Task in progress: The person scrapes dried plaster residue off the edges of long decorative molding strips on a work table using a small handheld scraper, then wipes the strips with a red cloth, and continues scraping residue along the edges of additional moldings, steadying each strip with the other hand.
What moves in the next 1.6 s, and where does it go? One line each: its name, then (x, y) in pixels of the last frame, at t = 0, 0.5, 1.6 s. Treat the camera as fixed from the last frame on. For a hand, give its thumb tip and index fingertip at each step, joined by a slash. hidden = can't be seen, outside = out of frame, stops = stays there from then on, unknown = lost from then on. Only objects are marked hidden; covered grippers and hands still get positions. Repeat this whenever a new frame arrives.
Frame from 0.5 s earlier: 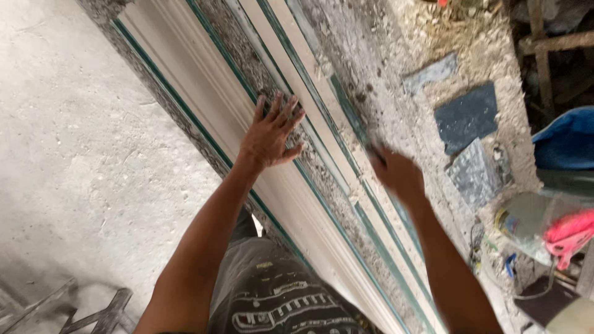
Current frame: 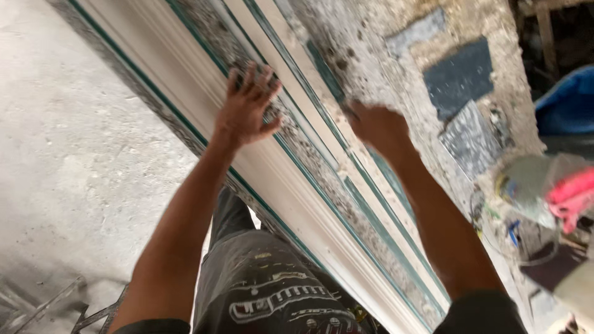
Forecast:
small handheld scraper: (349, 110) (419, 219) (349, 160)
left hand: (282, 117)/(278, 80) (278, 124)/(273, 89) (284, 136)/(282, 104)
right hand: (351, 117)/(353, 109) (417, 223)/(422, 211) (348, 166)/(349, 150)

